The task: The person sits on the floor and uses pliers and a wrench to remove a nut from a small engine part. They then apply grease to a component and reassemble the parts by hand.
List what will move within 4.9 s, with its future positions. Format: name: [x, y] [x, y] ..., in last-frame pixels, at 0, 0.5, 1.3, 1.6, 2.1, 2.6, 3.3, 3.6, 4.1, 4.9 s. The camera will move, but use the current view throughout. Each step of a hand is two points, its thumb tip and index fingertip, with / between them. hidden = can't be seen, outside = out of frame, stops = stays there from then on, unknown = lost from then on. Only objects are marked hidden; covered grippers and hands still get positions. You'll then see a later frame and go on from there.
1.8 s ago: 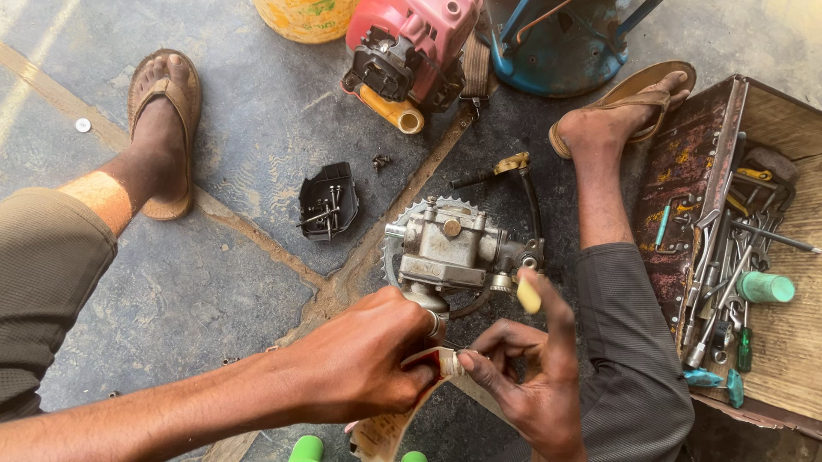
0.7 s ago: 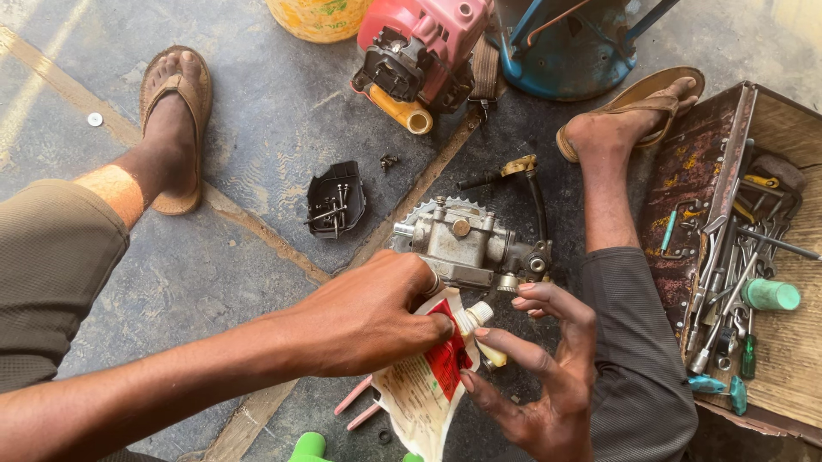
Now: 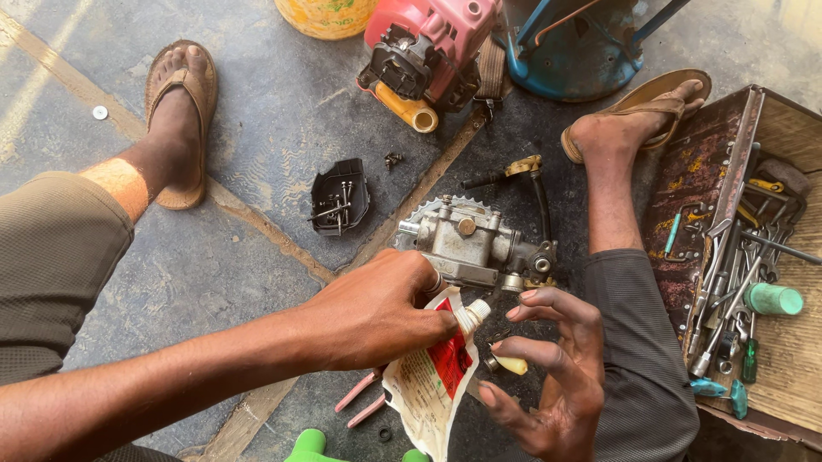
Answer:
red and white grease pouch: [433, 370] [417, 382] [747, 265] stops
dark metal pump cylinder head: hidden hidden hidden hidden hidden [514, 414] [349, 455] [351, 453] stops
left hand: [448, 320]/[416, 330] [442, 350]/[442, 329] [767, 461]/[756, 451] [520, 384]/[521, 317] [522, 362]/[515, 324] [518, 399]/[533, 406] [352, 436]/[368, 413] [362, 446]/[377, 425] [369, 446]/[381, 426] [361, 445]/[375, 426]
right hand: [478, 383]/[500, 349] [604, 298]/[554, 269] [654, 302]/[627, 294] [681, 311]/[666, 305] [648, 312]/[636, 306] [641, 316]/[618, 299] [430, 459]/[429, 447] outside/[397, 450] outside/[391, 456] outside/[407, 460]

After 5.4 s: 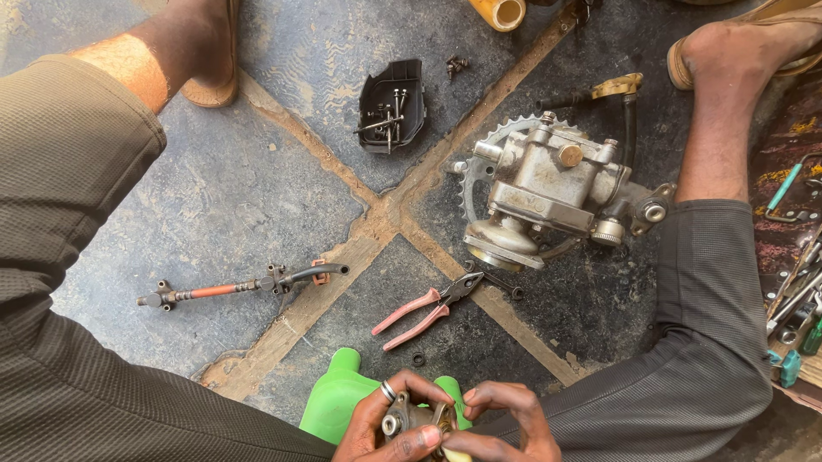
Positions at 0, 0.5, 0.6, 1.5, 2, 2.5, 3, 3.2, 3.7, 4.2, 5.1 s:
silver pump gearbox with pulley: [550, 181] [550, 181] [550, 181] [550, 181] [550, 181] [550, 181] [550, 181] [550, 181] [550, 181] [550, 181] [556, 209]
dark metal pump cylinder head: [417, 424] [419, 427] [419, 427] [420, 425] [412, 423] [398, 422] [392, 415] [389, 413] [393, 409] [410, 412] hidden
dark metal pump cylinder head: [643, 207] [643, 207] [643, 207] [643, 207] [643, 207] [643, 207] [643, 207] [643, 207] [643, 207] [642, 215] [650, 227]
left hand: [433, 426]/[440, 401] [427, 419]/[440, 399] [428, 419]/[440, 400] [430, 411]/[441, 396] [424, 415]/[435, 394] [411, 413]/[416, 396] [402, 412]/[404, 394] [402, 412]/[403, 393] [406, 408]/[407, 390] [405, 403]/[421, 401] [441, 424]/[444, 419]
right hand: [451, 449]/[444, 432] [457, 435]/[466, 430] [460, 423]/[502, 408] [454, 435]/[458, 427] [483, 396]/[539, 383] [562, 311]/[678, 280] [582, 279]/[712, 249] [582, 269]/[705, 244] [586, 279]/[688, 254] [644, 256]/[749, 225] [623, 228]/[753, 179]

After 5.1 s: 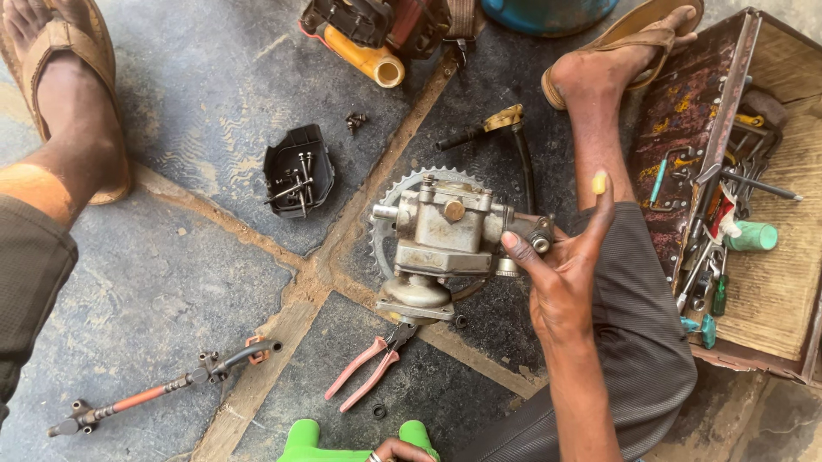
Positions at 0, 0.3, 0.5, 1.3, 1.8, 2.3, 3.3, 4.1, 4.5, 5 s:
silver pump gearbox with pulley: [444, 237] [444, 233] [443, 233] [451, 234] [450, 233] [451, 236] [471, 249] [480, 255] [478, 257] [476, 261]
dark metal pump cylinder head: hidden hidden hidden [376, 454] [367, 450] [361, 454] [487, 244] [504, 239] [510, 249] [504, 240]
dark metal pump cylinder head: [532, 235] [531, 234] [529, 238] [537, 263] [536, 269] [535, 279] [552, 304] [562, 316] [559, 331] [570, 404]
left hand: [404, 453]/[407, 446] [410, 454]/[411, 447] [411, 452]/[408, 445] [384, 450]/[389, 431] [383, 442]/[381, 428] [376, 446]/[376, 426] [523, 226]/[502, 199] [534, 217]/[508, 195] [537, 227]/[512, 204] [531, 220]/[510, 197]
right hand: [508, 241]/[603, 178] [506, 239]/[607, 170] [504, 239]/[609, 177] [511, 259]/[625, 229] [511, 262]/[616, 220] [509, 269]/[609, 229] [516, 290]/[604, 260] [528, 306]/[625, 284] [532, 312]/[628, 291] [548, 380]/[646, 376]

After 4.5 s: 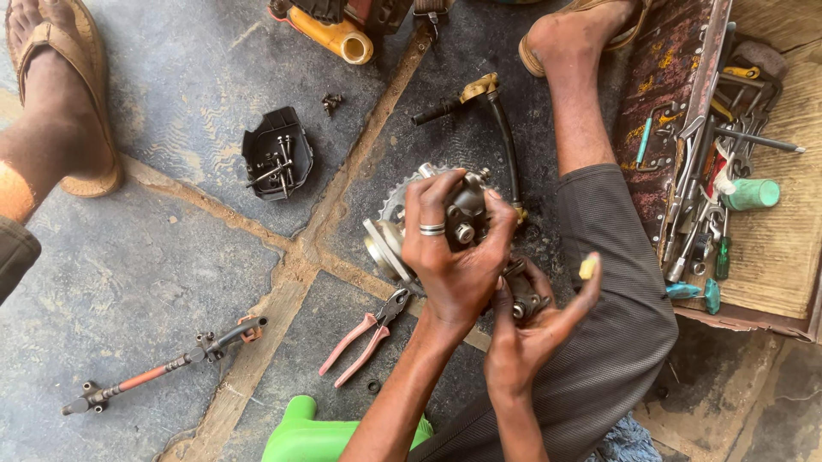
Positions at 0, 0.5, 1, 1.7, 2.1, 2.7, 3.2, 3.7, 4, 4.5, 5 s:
silver pump gearbox with pulley: [439, 225] [437, 227] [451, 209] [439, 196] [434, 192] [431, 189] [432, 186] [431, 185] [435, 184] [430, 199] [430, 199]
dark metal pump cylinder head: [465, 214] [464, 209] [474, 184] [462, 171] [460, 171] [457, 166] [457, 163] [456, 161] [448, 169] [417, 376] [376, 444]
dark metal pump cylinder head: [523, 294] [542, 364] [510, 269] [494, 269] [494, 276] stops
left hand: [492, 193]/[462, 171] [489, 189]/[464, 167] [497, 164]/[475, 141] [487, 154]/[462, 128] [487, 152]/[459, 124] [487, 147]/[456, 119] [485, 141]/[458, 115] [486, 141]/[456, 113] [479, 150]/[456, 122] [441, 380]/[465, 333] [376, 436]/[409, 395]
right hand: [502, 280]/[596, 256] [528, 348]/[623, 341] [494, 267]/[556, 231] [471, 267]/[536, 236] [487, 287]/[556, 261] [470, 272]/[530, 236] [469, 273]/[520, 242] [485, 277]/[524, 253] [494, 312]/[526, 273] [561, 459]/[568, 398] [456, 422]/[497, 386]

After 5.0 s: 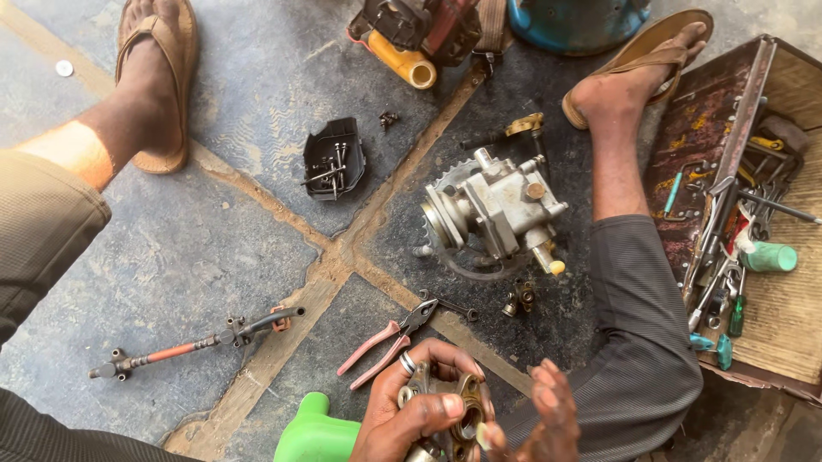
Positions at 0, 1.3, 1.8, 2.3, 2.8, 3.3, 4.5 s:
dark metal pump cylinder head: [442, 413] [416, 398] [419, 405] [415, 409] [409, 419] [379, 406] [388, 405]
left hand: [448, 403]/[471, 374] [433, 407]/[443, 376] [449, 415]/[446, 383] [422, 415]/[438, 385] [430, 425]/[430, 394] [401, 403]/[403, 377] [405, 401]/[404, 378]
right hand: [494, 417]/[542, 385] [494, 451]/[519, 420] [451, 421]/[481, 409] [448, 446]/[466, 413] [427, 453]/[431, 423] [507, 364]/[530, 324] [521, 320]/[571, 281]

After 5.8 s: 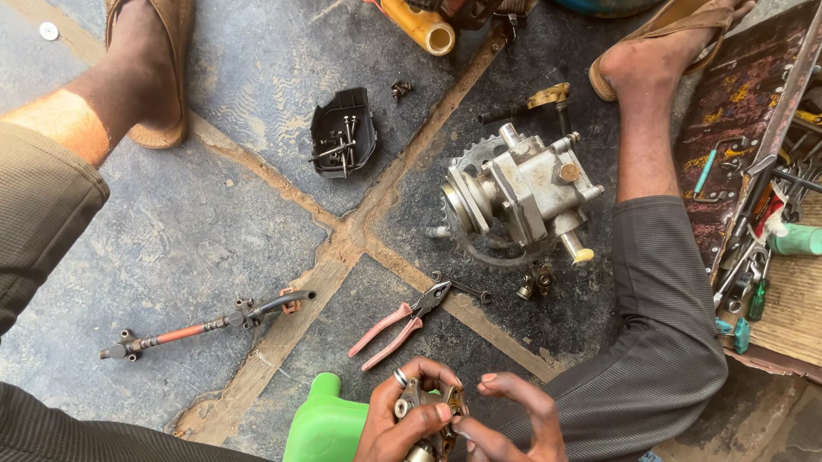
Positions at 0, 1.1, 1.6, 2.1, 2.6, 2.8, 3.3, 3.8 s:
dark metal pump cylinder head: [428, 415] [427, 419] [425, 426] [420, 444] [397, 427] [404, 438] [394, 453] [402, 456]
left hand: [439, 411]/[451, 389] [455, 419]/[447, 389] [445, 439]/[448, 412] [452, 445]/[438, 420] [411, 420]/[414, 396] [415, 438]/[424, 415] [404, 447]/[412, 448] [406, 432]/[415, 424]
right hand: [467, 429]/[460, 421] outside/[428, 423] outside/[435, 441] outside [463, 455]/[459, 443] [454, 441]/[425, 450] [472, 434]/[437, 450] [471, 461]/[474, 441]

